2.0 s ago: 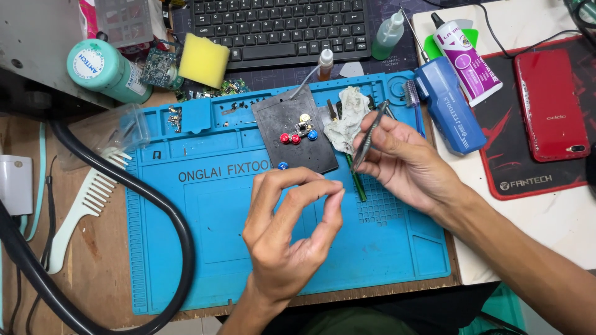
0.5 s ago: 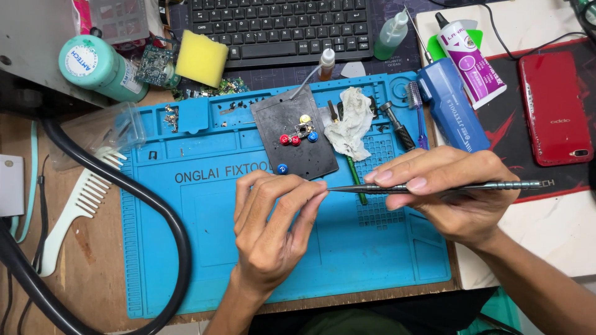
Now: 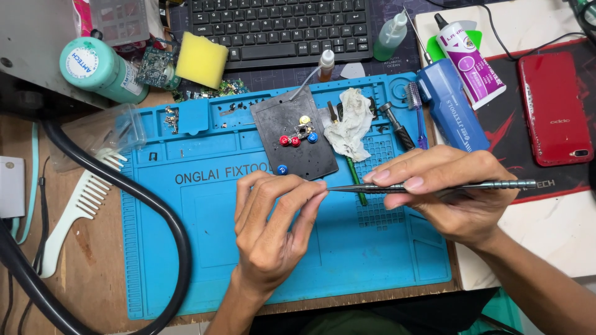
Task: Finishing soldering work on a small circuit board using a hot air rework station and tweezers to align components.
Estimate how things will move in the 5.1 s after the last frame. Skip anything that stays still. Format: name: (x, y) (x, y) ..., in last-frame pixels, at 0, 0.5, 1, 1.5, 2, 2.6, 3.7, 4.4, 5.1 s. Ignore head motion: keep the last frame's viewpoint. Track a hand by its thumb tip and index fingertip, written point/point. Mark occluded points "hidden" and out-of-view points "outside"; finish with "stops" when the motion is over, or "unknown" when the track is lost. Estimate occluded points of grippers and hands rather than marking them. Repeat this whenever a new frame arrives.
metal tweezers: (431, 187) (428, 186) (430, 165) (359, 168) (361, 164) (343, 185) (349, 220) (348, 223) (363, 201)
left hand: (325, 190)/(320, 186) (326, 191)/(321, 186) (312, 185)/(309, 181) (276, 179)/(276, 173) (292, 189)/(288, 176) (283, 188)/(283, 184) (279, 192)/(285, 187) (282, 196)/(286, 193) (281, 197)/(285, 191)
right hand: (388, 208)/(406, 187) (385, 205)/(405, 187) (386, 183)/(412, 162) (337, 183)/(345, 166) (337, 177)/(343, 161) (320, 187)/(327, 182) (321, 220)/(330, 224) (318, 225)/(326, 227) (335, 209)/(355, 199)

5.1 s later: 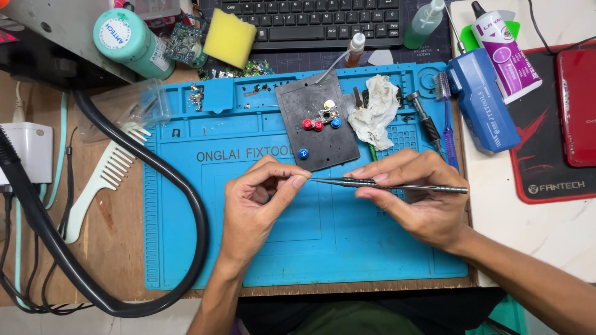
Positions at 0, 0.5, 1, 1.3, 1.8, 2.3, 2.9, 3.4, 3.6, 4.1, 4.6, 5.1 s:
metal tweezers: (389, 185) (390, 184) (390, 183) (394, 178) (388, 165) (334, 219) (343, 194) (352, 176) (366, 160) (425, 110) (463, 171) (453, 187)
left hand: (304, 177)/(309, 172) (306, 178)/(311, 173) (307, 180)/(312, 174) (291, 169)/(303, 163) (269, 157)/(278, 152) (274, 224)/(279, 219) (266, 251)/(274, 242) (264, 248)/(271, 261) (286, 240)/(279, 246) (323, 106)/(326, 108) (347, 130)/(354, 129) (350, 141)/(355, 138)
right hand: (359, 192)/(380, 183) (358, 192)/(379, 182) (361, 191)/(381, 181) (363, 189)/(389, 175) (358, 173)/(379, 162) (314, 229)/(320, 222) (326, 212)/(331, 196) (334, 186)/(341, 174) (344, 173)/(358, 158) (406, 112)/(419, 100) (429, 169)/(465, 170) (417, 182)/(447, 183)

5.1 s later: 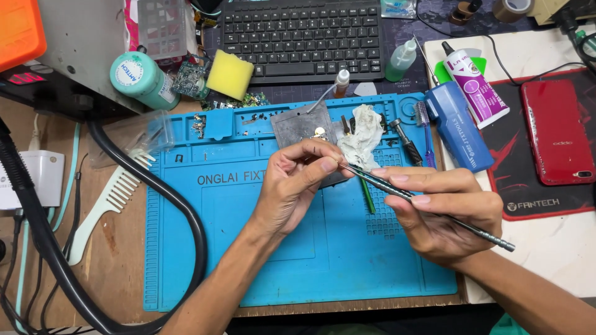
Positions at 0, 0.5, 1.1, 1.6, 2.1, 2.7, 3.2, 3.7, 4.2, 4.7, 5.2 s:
metal tweezers: (424, 204) (424, 205) (434, 163) (425, 155) (400, 145) (362, 153) (343, 156) (372, 138) stops
black hot air gun with hose: outside outside outside outside outside outside outside outside (85, 110) (206, 127) (251, 116)
left hand: (333, 164)/(338, 162) (336, 166)/(341, 163) (330, 160)/(340, 157) (329, 159)/(339, 155) (166, 105)/(188, 103) (7, 121)/(37, 114) outside/(18, 115) outside (68, 136)/(52, 95) (158, 111)/(196, 96) (289, 66)/(262, 113)
right hand: (393, 200)/(417, 200) (392, 203)/(414, 202) (410, 160)/(435, 158) (408, 157)/(427, 149) (379, 145)/(394, 141) (339, 153)/(354, 149) (320, 157)/(333, 154) (349, 141)/(361, 135) (354, 139)/(366, 130) (348, 143)/(361, 134) (348, 144)/(362, 136)

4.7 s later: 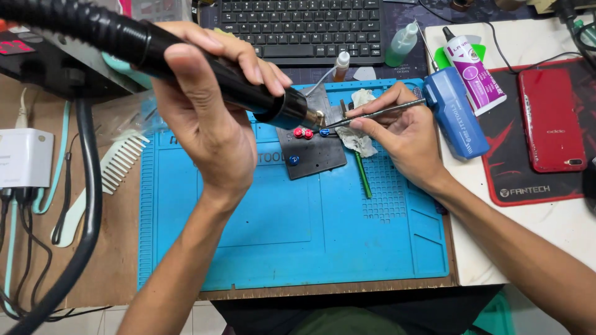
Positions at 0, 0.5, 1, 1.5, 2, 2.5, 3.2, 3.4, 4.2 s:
black hot air gun with hose: (228, 82) (269, 76) (258, 83) stops
left hand: (182, 59)/(214, 53) (310, 26)/(278, 77) (299, 39)/(269, 86) (296, 32)/(271, 79) (298, 38)/(272, 81) (296, 37)/(272, 82) (303, 38)/(273, 85) stops

